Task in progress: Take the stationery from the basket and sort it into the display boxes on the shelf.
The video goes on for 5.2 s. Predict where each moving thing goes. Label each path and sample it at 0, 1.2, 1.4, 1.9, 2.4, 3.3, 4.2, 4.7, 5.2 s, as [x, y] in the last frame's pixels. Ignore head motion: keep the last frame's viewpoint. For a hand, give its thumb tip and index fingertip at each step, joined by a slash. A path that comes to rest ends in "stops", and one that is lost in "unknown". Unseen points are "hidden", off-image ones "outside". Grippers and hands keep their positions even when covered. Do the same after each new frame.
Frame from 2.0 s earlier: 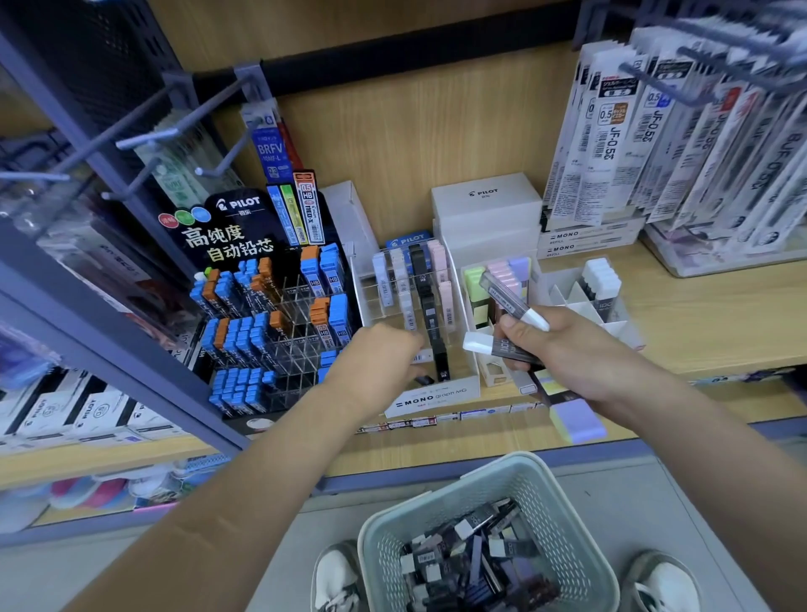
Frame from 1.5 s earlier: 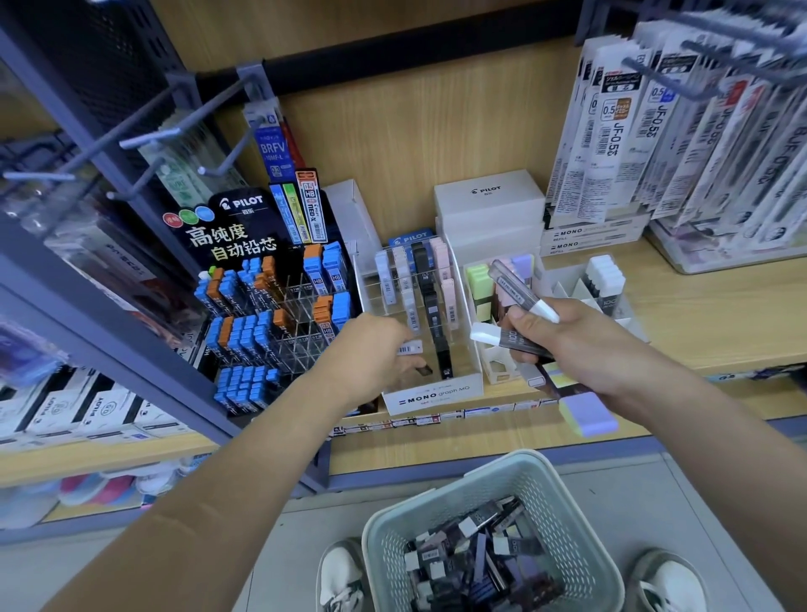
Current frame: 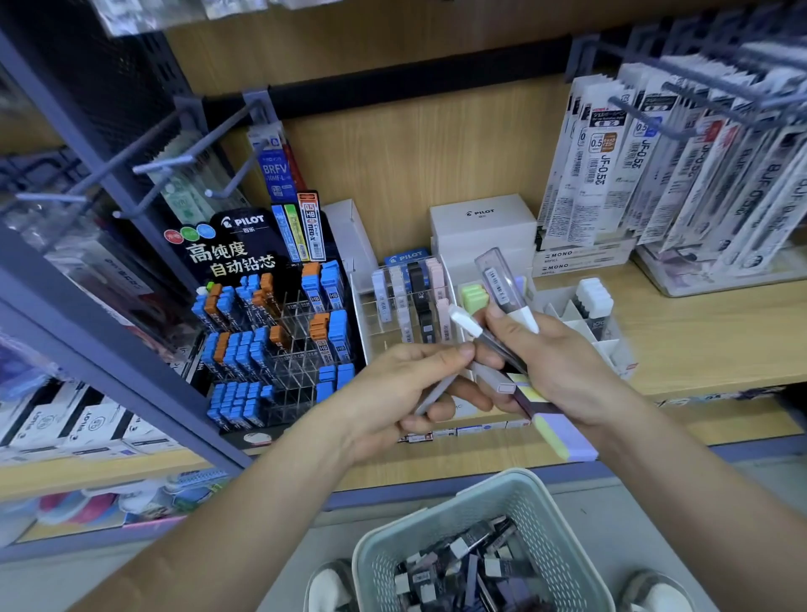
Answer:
clear grey lead case with white cap: [507, 290] [501, 298] [499, 305] [510, 366] [519, 329] [610, 342] [608, 308] [610, 308] [608, 316]
clear grey lead case with white cap: [485, 338] [480, 328] [479, 338] [500, 386] [556, 358] [651, 415] [715, 356] [730, 345] [698, 334]
lead case with purple cap: [551, 423] [455, 341] [456, 342] [495, 409] [528, 375] [604, 428] [672, 363] [686, 350] [696, 357]
slim pale grey lead case: [436, 392] [392, 373] [394, 357] [441, 310] [463, 312] [541, 300] [546, 275] hidden hidden
left hand: [476, 349]/[500, 369] [431, 324]/[412, 363] [433, 309]/[418, 348] [500, 314]/[497, 327] [521, 306]/[523, 335] [601, 352]/[602, 331] [584, 288]/[593, 282] [612, 302]/[605, 294] [608, 305]/[593, 310]
right hand: [486, 299]/[482, 344] [489, 310]/[481, 337] [485, 322]/[478, 347] [501, 369]/[524, 392] [565, 338]/[553, 337] [656, 386]/[599, 396] [719, 330]/[709, 342] [752, 345]/[730, 339] [721, 334]/[715, 338]

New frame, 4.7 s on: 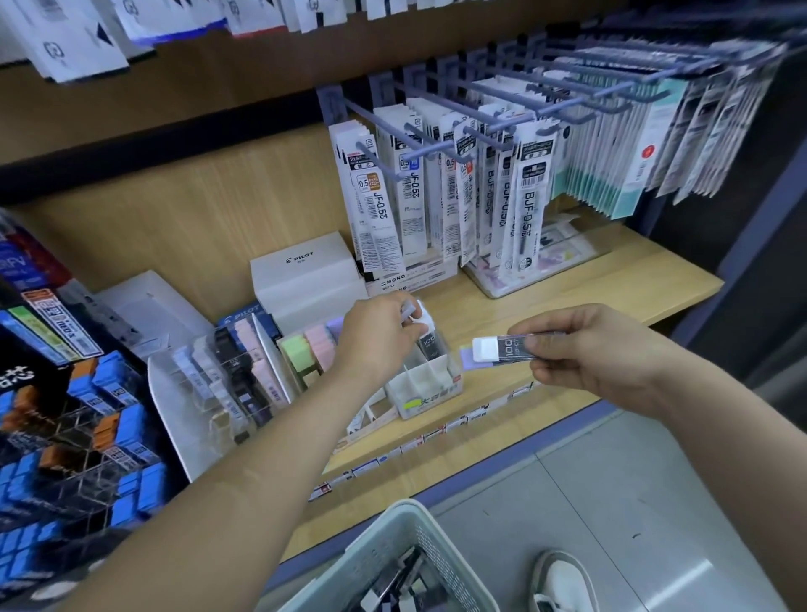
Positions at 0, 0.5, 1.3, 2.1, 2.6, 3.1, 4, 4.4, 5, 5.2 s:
clear grey lead case with white cap: [506, 348] [484, 343] [422, 305] [426, 339] hidden hidden hidden hidden hidden hidden
lead case with purple cap: [474, 361] [485, 365] [519, 307] [502, 306] [422, 327] [323, 320] [340, 335] [333, 327] stops
slim pale grey lead case: hidden hidden [360, 297] [350, 295] [343, 294] [279, 294] [317, 304] [275, 310] [253, 356] [240, 360]
left hand: [422, 324]/[416, 318] [425, 326]/[414, 333] [398, 296]/[398, 290] [429, 329]/[428, 331] [400, 291]/[405, 305] [311, 289]/[312, 290] [334, 307]/[332, 299] [300, 288]/[329, 284] [211, 346]/[228, 332] [202, 355]/[213, 362]
right hand: [519, 345]/[505, 342] [499, 340]/[497, 342] [540, 308]/[528, 303] [514, 328]/[501, 316] [440, 343]/[435, 334] [403, 359]/[394, 360] [392, 360]/[373, 357] [288, 347]/[276, 367] [261, 346]/[250, 363] [264, 327]/[251, 358]

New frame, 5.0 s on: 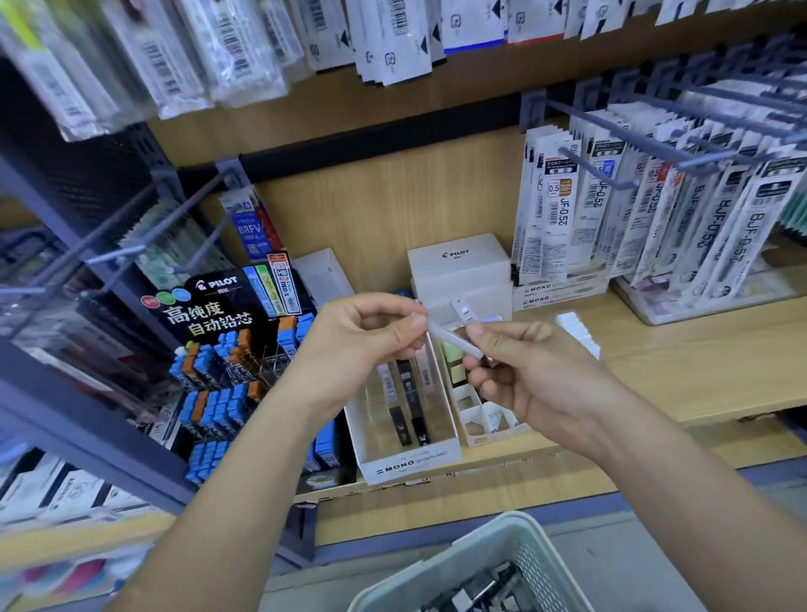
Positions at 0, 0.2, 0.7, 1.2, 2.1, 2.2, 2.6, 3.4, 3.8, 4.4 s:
slim pale grey lead case: [454, 339] [440, 340] [434, 366] [357, 347] [381, 382] [382, 376] [403, 369] [381, 373] [388, 383] [386, 387]
slim pale grey lead case: [467, 315] [468, 328] [441, 324] [444, 349] [448, 351] [451, 352] [438, 347] [449, 339] [444, 348] [430, 368]
left hand: [425, 323]/[432, 314] [414, 330]/[415, 338] [425, 380]/[414, 380] [341, 340]/[345, 336] [374, 369]/[379, 356] [368, 363]/[375, 355] [390, 394]/[390, 358] [386, 357]/[388, 342] [394, 361]/[393, 350] [386, 347]/[394, 346]
right hand: [461, 331]/[450, 345] [461, 314]/[455, 341] [443, 331]/[430, 347] [448, 353]/[428, 360] [451, 356]/[445, 351] [453, 356]/[448, 350] [429, 355]/[430, 353] [444, 343]/[442, 339] [440, 356]/[438, 352] [443, 363]/[446, 336]

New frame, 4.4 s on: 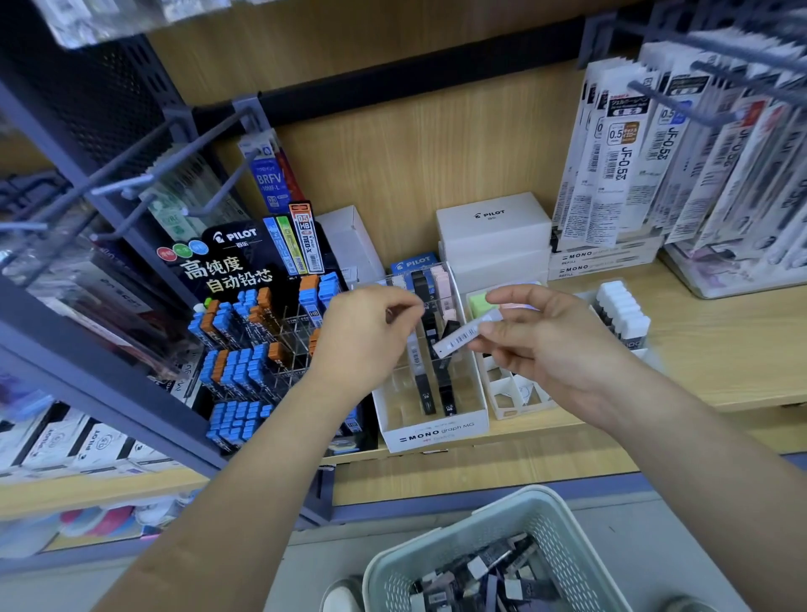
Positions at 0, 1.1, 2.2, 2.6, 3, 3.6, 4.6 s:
slim pale grey lead case: [464, 334] [395, 314] [412, 336] hidden hidden hidden hidden
bunch of white-capped lead cases: hidden hidden hidden hidden hidden [478, 593] [493, 604]
left hand: [415, 310]/[424, 309] [400, 321]/[394, 314] [411, 328]/[418, 321] [411, 358]/[427, 355] [438, 597]/[452, 590] outside/[442, 565] [485, 570]/[446, 558]
right hand: [479, 329]/[482, 300] [477, 324]/[461, 317] [476, 340]/[449, 324] [515, 384]/[495, 391] [555, 572]/[540, 569] outside/[499, 556] outside/[487, 597]

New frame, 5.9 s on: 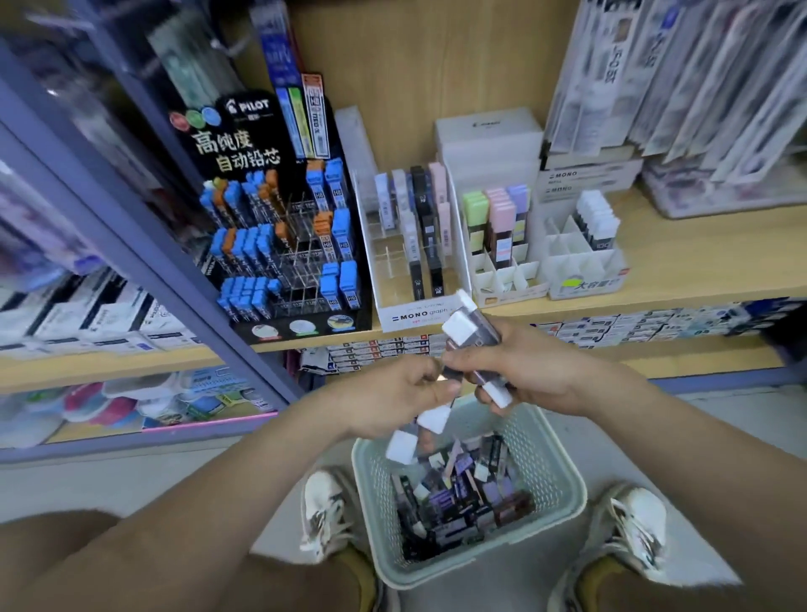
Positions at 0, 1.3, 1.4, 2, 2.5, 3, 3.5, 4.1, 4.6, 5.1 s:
bunch of white-capped lead cases: [477, 350] [592, 198] [660, 174] [693, 229] [690, 237] [681, 243] [669, 204] [688, 194] [724, 207] [709, 210]
clear grey lead case with white cap: [439, 406] [498, 197] [525, 195] [618, 205] [612, 219] [610, 229] hidden hidden hidden hidden
clear grey lead case with white cap: [405, 438] hidden hidden hidden hidden hidden [600, 193] [612, 160] [614, 225] [616, 241]
left hand: [463, 384]/[453, 403] [477, 178]/[497, 162] [505, 168]/[526, 159] [644, 171]/[597, 179] [630, 201]/[596, 203] [625, 218]/[625, 217] [601, 171]/[603, 147] [610, 169]/[606, 133] [609, 215]/[618, 202] [621, 226]/[627, 212]
right hand: [439, 361]/[448, 354] [538, 190]/[542, 205] [608, 155]/[603, 182] [658, 211]/[657, 222] [659, 219]/[663, 223] [650, 229]/[653, 233] [628, 190]/[628, 195] [645, 183]/[648, 188] [690, 188]/[699, 190] [676, 198]/[680, 196]

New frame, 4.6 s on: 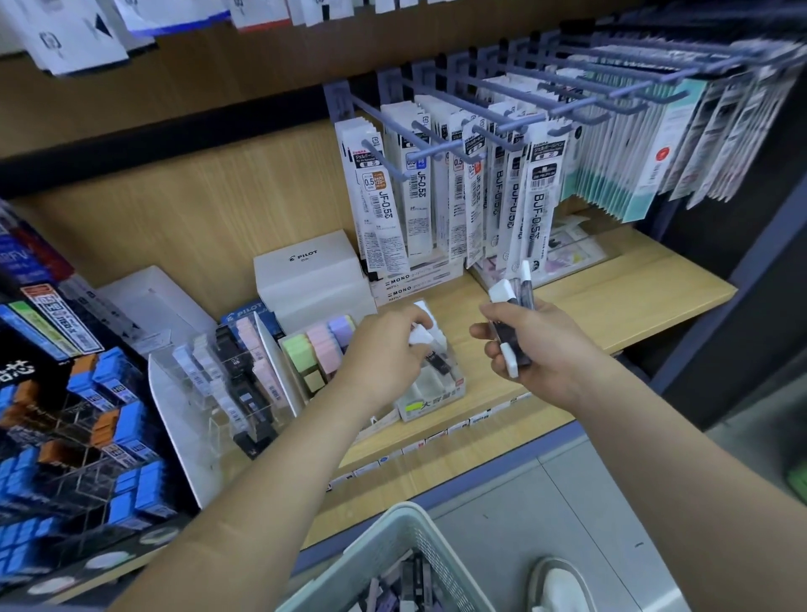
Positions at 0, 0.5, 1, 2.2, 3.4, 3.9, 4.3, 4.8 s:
bunch of white-capped lead cases: [511, 322] [500, 326] [497, 336] [504, 312] [501, 307] [514, 309] [502, 321] [493, 335]
clear grey lead case with white cap: hidden hidden [482, 362] [435, 362] [445, 364] hidden hidden hidden
clear grey lead case with white cap: hidden hidden hidden hidden [460, 321] [440, 359] [449, 369] [449, 365]
left hand: [424, 341]/[430, 324] [442, 344]/[446, 326] [435, 325]/[438, 333] [434, 340]/[434, 328] [434, 295]/[436, 290] [442, 336]/[443, 328] [456, 351]/[453, 351] [443, 302]/[448, 286]
right hand: [479, 309]/[488, 308] [471, 320]/[475, 316] [465, 324]/[471, 323] [487, 286]/[486, 308] [470, 285]/[464, 305] [484, 300]/[477, 301] [481, 294]/[481, 314] [455, 303]/[456, 314]

